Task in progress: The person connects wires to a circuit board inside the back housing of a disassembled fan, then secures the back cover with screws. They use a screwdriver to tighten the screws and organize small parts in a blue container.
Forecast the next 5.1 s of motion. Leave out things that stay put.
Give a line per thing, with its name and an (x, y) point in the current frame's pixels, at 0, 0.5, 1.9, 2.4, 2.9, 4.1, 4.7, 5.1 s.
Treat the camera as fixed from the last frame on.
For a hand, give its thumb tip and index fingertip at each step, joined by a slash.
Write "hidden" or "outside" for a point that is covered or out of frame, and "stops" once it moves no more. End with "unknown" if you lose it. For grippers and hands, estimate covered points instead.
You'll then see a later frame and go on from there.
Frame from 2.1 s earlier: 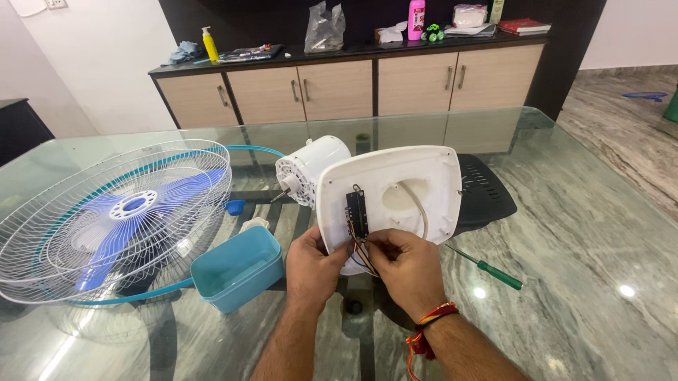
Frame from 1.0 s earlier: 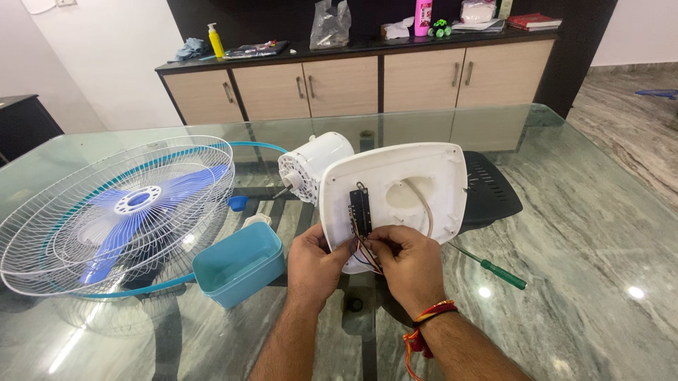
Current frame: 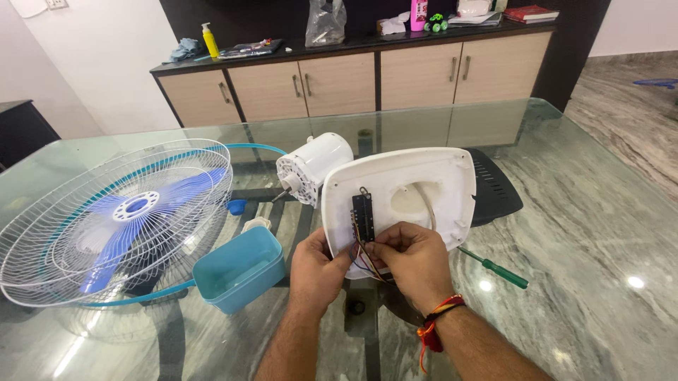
green-handled screwdriver: (495, 269) (495, 269) (408, 274) (408, 273) (405, 274) (398, 275) (402, 278) (408, 275)
right hand: (373, 245)/(375, 245) (375, 245)/(372, 243) (401, 274)/(414, 274) (402, 276)/(415, 278) (396, 274)/(413, 283) (391, 274)/(400, 271) (391, 274)/(401, 274) (402, 276)/(413, 268)

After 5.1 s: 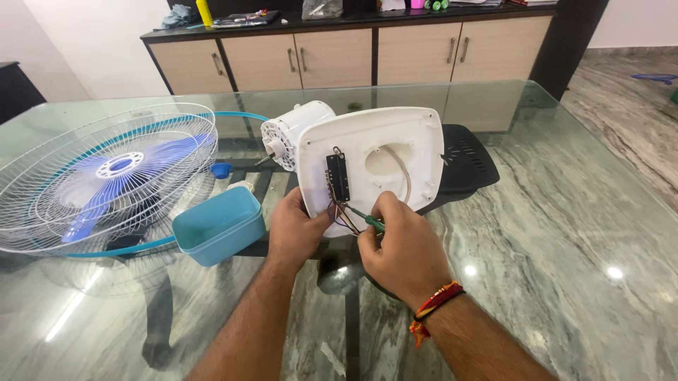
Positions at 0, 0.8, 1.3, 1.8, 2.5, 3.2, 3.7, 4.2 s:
right hand: (368, 224)/(379, 217) (359, 220)/(372, 223) (349, 219)/(358, 217) (356, 217)/(366, 219) (359, 219)/(371, 214) (362, 219)/(375, 224) stops

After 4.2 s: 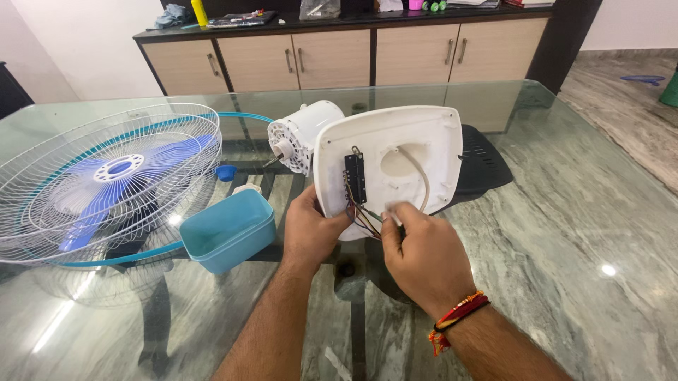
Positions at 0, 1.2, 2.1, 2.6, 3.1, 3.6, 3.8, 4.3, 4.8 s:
green-handled screwdriver: (390, 224) (396, 227) (390, 230) (388, 228) (409, 216) (393, 232) (393, 231) (392, 231) (381, 226)
right hand: (382, 224)/(395, 229) (382, 225)/(394, 226) (383, 229)/(391, 219) (382, 235)/(388, 224) (399, 218)/(394, 201) (384, 233)/(393, 234) (385, 234)/(392, 233) (384, 228)/(391, 236) (389, 224)/(386, 243)

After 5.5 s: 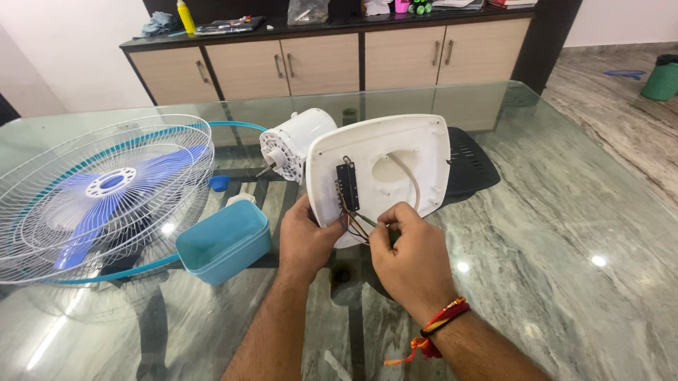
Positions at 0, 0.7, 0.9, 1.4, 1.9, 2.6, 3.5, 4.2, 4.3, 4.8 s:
white fan base with motor: (376, 170) (375, 172) (376, 172) (378, 173) (378, 175) (390, 174) stops
green-handled screwdriver: (386, 231) (381, 237) (379, 235) (385, 231) (453, 228) hidden (429, 256) stops
blue plastic container: (224, 242) (224, 242) (224, 242) (224, 242) (224, 242) (242, 242) (268, 249) (260, 248) (258, 248) (267, 246)
left hand: (349, 216)/(338, 200) (348, 218)/(338, 201) (348, 218)/(337, 203) (352, 220)/(338, 203) (338, 227)/(325, 198) (224, 240)/(173, 233) (286, 285)/(234, 228) (279, 283)/(230, 229) stops
right hand: (377, 228)/(381, 227) (370, 240)/(380, 238) (368, 239)/(379, 237) (393, 225)/(385, 236) (444, 232)/(453, 221) (375, 259)/(377, 253) (299, 254)/(288, 253) (284, 244)/(280, 245) (282, 254)/(282, 246) (291, 246)/(288, 236)

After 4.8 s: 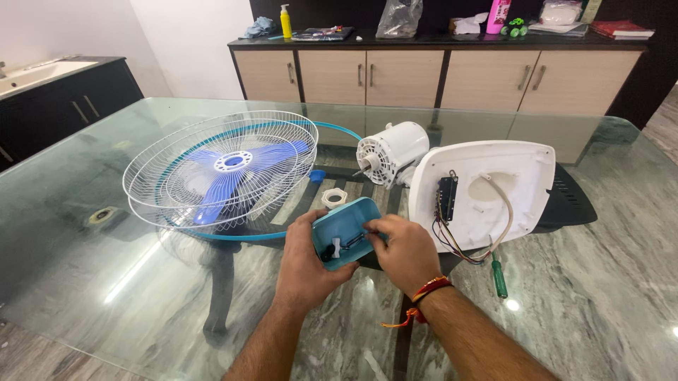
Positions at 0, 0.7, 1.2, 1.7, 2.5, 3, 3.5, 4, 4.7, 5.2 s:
white fan base with motor: (478, 190) (478, 190) (478, 190) (478, 190) (478, 190) (478, 190) (478, 190) (470, 183) stops
blue plastic container: (346, 233) (344, 233) (340, 234) (341, 232) (339, 234) (344, 230) (336, 219) (328, 212) stops
left hand: (353, 266)/(322, 211) (351, 265)/(322, 210) (352, 265)/(323, 212) (349, 261)/(315, 208) (349, 263)/(321, 211) (347, 263)/(315, 208) (337, 233)/(311, 191) (425, 168)/(425, 128) (430, 164)/(426, 154) (434, 165)/(428, 155)
right hand: (368, 236)/(366, 227) (371, 235)/(364, 232) (358, 231)/(355, 230) (367, 237)/(366, 227) (360, 239)/(351, 236) (385, 233)/(382, 226) (463, 225)/(484, 199) (457, 192)/(475, 174) (441, 173)/(457, 154) (442, 176)/(457, 166)

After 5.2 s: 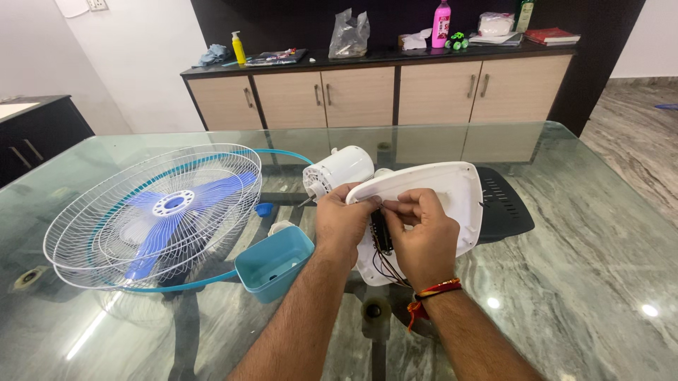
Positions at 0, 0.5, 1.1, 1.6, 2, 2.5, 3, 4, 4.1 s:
green-handled screwdriver: (436, 309) (436, 309) (436, 309) (436, 309) (436, 309) (436, 309) (447, 243) (404, 228) (403, 227)
left hand: (379, 198)/(374, 187) (377, 199)/(373, 190) (374, 199)/(370, 189) (377, 205)/(370, 188) (374, 209)/(368, 191) (373, 209)/(359, 178) (377, 208)/(381, 203) stops
right hand: (387, 210)/(400, 198) (380, 209)/(393, 196) (375, 208)/(385, 204) (379, 210)/(383, 197) (376, 219)/(379, 207) (429, 305)/(449, 291) (440, 248)/(440, 247) (398, 230)/(410, 236) (398, 228)/(414, 238)

